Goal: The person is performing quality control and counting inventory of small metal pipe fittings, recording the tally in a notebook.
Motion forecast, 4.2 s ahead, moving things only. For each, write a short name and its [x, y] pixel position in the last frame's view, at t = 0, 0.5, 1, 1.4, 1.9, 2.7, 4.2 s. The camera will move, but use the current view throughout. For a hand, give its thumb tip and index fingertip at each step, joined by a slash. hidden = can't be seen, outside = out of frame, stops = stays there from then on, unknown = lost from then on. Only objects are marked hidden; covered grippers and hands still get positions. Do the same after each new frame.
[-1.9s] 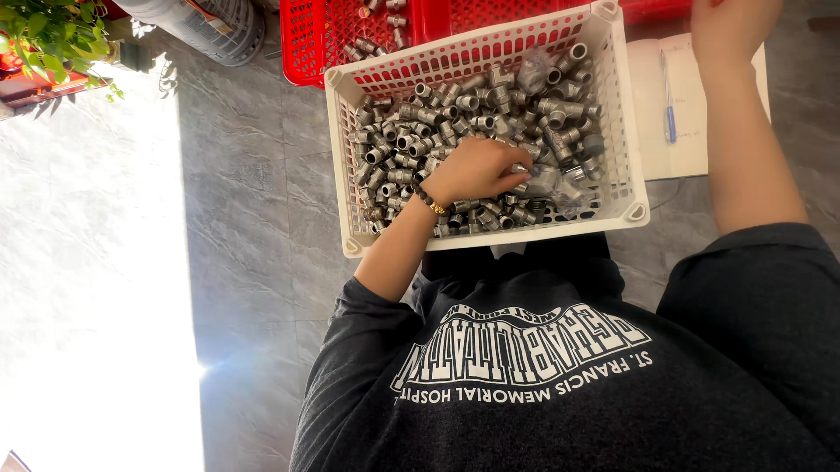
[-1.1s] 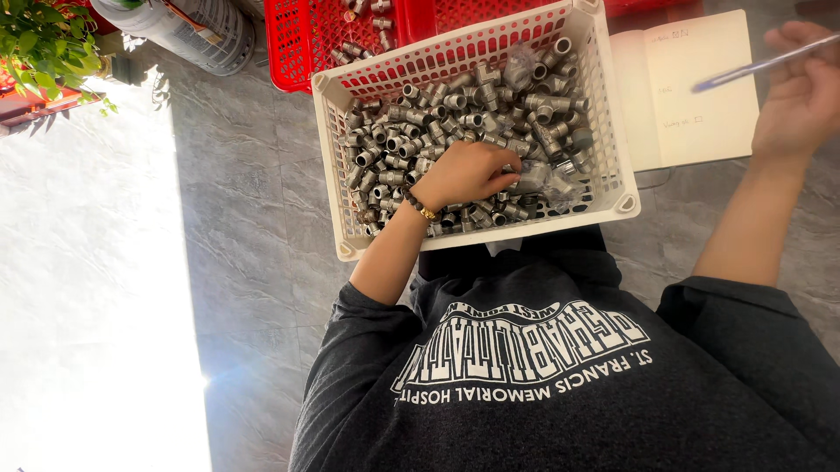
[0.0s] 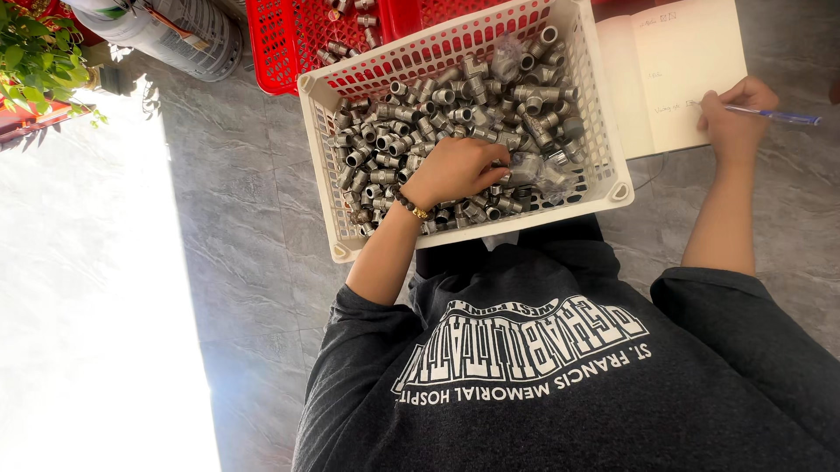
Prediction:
blue ballpoint pen: [769, 114] [765, 114] [677, 95] [640, 102] stops
metal tee fitting: [537, 96] [537, 96] [537, 96] [537, 96] [538, 99] [466, 92] [463, 122]
left hand: [505, 170]/[503, 165] [503, 169]/[500, 165] [503, 168]/[499, 166] [504, 169]/[501, 165] [503, 166]/[500, 161] [461, 108]/[454, 81] [466, 129]/[477, 100]
right hand: [710, 98]/[723, 109] [711, 107]/[722, 112] [678, 73]/[671, 63] [670, 55]/[646, 41] [560, 100]/[554, 94] [486, 96]/[479, 75] [469, 133]/[473, 99]

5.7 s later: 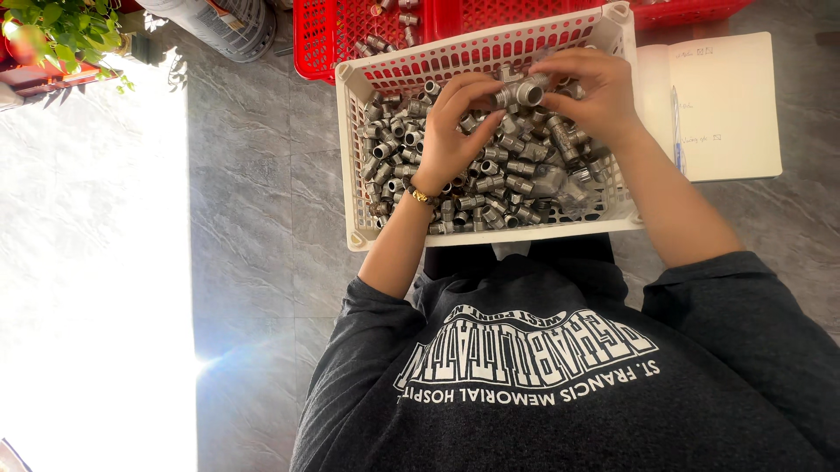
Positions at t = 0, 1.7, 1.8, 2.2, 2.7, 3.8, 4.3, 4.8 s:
blue ballpoint pen: [676, 128] [676, 128] [676, 128] [683, 97] [707, 91] [768, 121] [763, 121] [739, 113]
metal tee fitting: [521, 93] hidden hidden hidden [461, 23] stops
right hand: [531, 97]/[532, 72] [671, 63]/[676, 53] [678, 88]/[691, 80] [675, 112]/[686, 114] [706, 116]/[703, 119] [719, 97]/[734, 111] [715, 103]/[726, 114] [714, 80]/[722, 88]

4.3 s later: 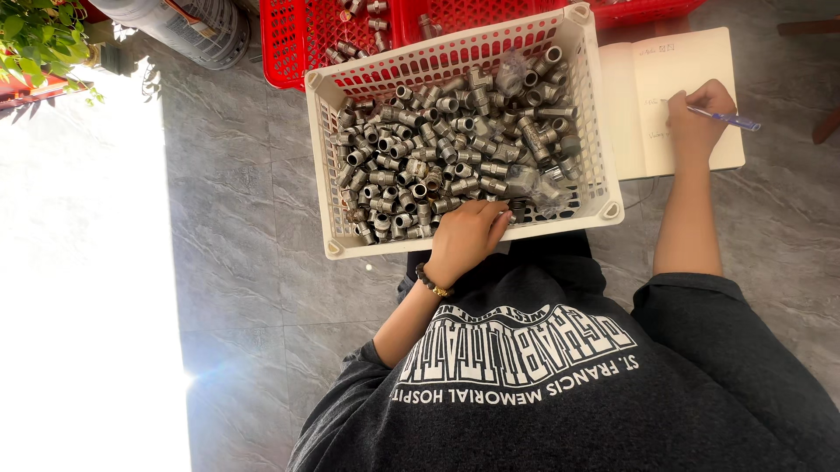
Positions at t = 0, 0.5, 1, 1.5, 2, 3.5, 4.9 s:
blue ballpoint pen: [722, 118] [698, 110] [633, 110] stops
long metal tee fitting: [532, 136] [532, 136] [532, 136] [532, 136] [548, 127] [467, 82] [469, 79]
left hand: [506, 215]/[503, 210] [506, 216]/[503, 210] [507, 216]/[504, 211] [508, 216]/[505, 214] [506, 212]/[507, 200] [454, 102]/[446, 71] [453, 98]/[445, 71]
right hand: [683, 97]/[693, 108] [680, 76]/[689, 83] [658, 79]/[636, 71] [558, 142]/[549, 123] [542, 133]/[548, 118] [487, 95]/[486, 65] [489, 88]/[491, 60]

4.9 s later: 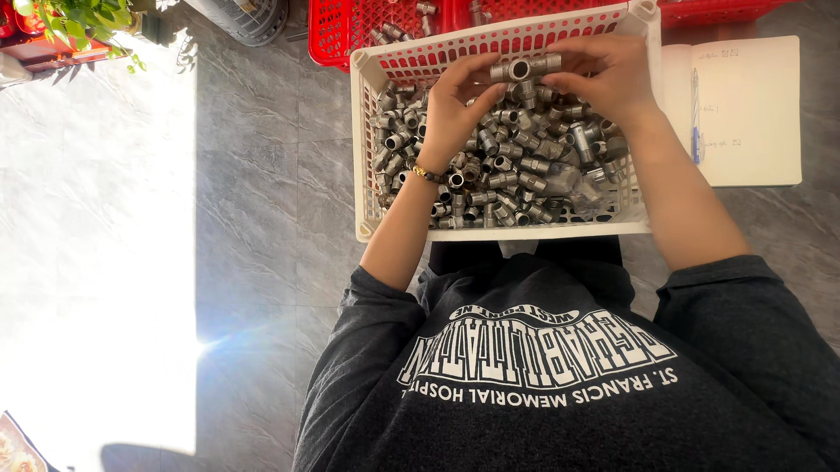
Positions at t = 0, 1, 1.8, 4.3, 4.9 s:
blue ballpoint pen: [696, 115] [696, 115] [696, 115] [696, 115] [723, 69]
long metal tee fitting: [524, 68] [522, 69] [517, 75] outside outside
left hand: [505, 87]/[499, 58] [501, 87]/[496, 59] [490, 69]/[493, 96] outside [560, 212]/[564, 206]
right hand: [542, 80]/[548, 51] [542, 72]/[545, 47] [540, 47]/[548, 87] outside [724, 89]/[728, 92]

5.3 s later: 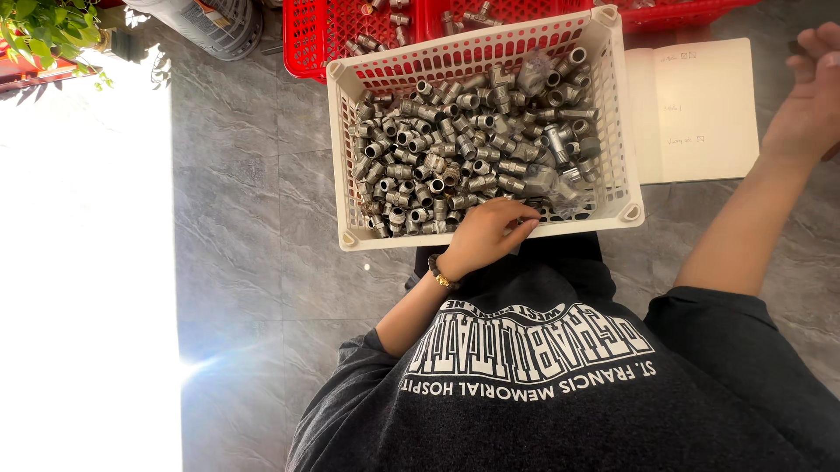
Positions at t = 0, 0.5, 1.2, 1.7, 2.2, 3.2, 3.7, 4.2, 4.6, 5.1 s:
blue ballpoint pen: [708, 98] [747, 125] [753, 122] [753, 123] [660, 124] stops
short straight metal fitting: hidden hidden hidden hidden hidden [501, 119] [486, 84] [497, 91] [502, 105] [498, 93]
left hand: [534, 222]/[537, 217] [534, 223]/[538, 221] [535, 223]/[537, 223] [533, 224]/[536, 223] [532, 227]/[536, 224] [500, 133]/[505, 137] [484, 97]/[479, 76] [487, 105]/[491, 81] [491, 114]/[502, 88] [490, 110]/[490, 80]
right hand: [831, 49]/[829, 29] [732, 93]/[723, 102] [697, 98]/[709, 116] [703, 88]/[714, 105] [684, 106]/[653, 89] [556, 73]/[543, 78] [506, 101]/[514, 48] [497, 108]/[498, 78] [489, 121]/[497, 95] [504, 112]/[509, 82]

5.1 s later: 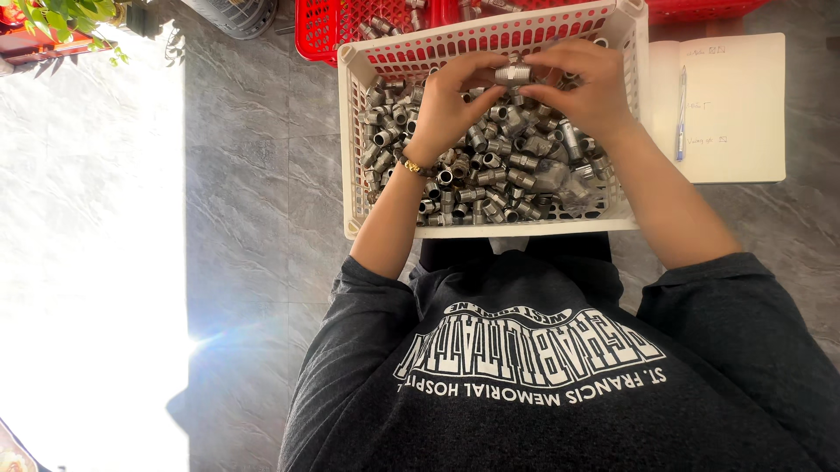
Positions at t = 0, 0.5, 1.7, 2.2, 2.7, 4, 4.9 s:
blue ballpoint pen: [681, 114] [681, 114] [681, 114] [681, 114] [681, 114] [685, 95] [791, 109]
left hand: [502, 92]/[505, 60] [515, 93]/[515, 65] [504, 81]/[506, 84] [499, 86]/[500, 59] unknown
right hand: [518, 95]/[524, 63] [513, 98]/[514, 75] [523, 70]/[523, 79] [520, 87]/[524, 58] [515, 93]/[510, 88] [689, 114]/[693, 117] [791, 83]/[784, 74]

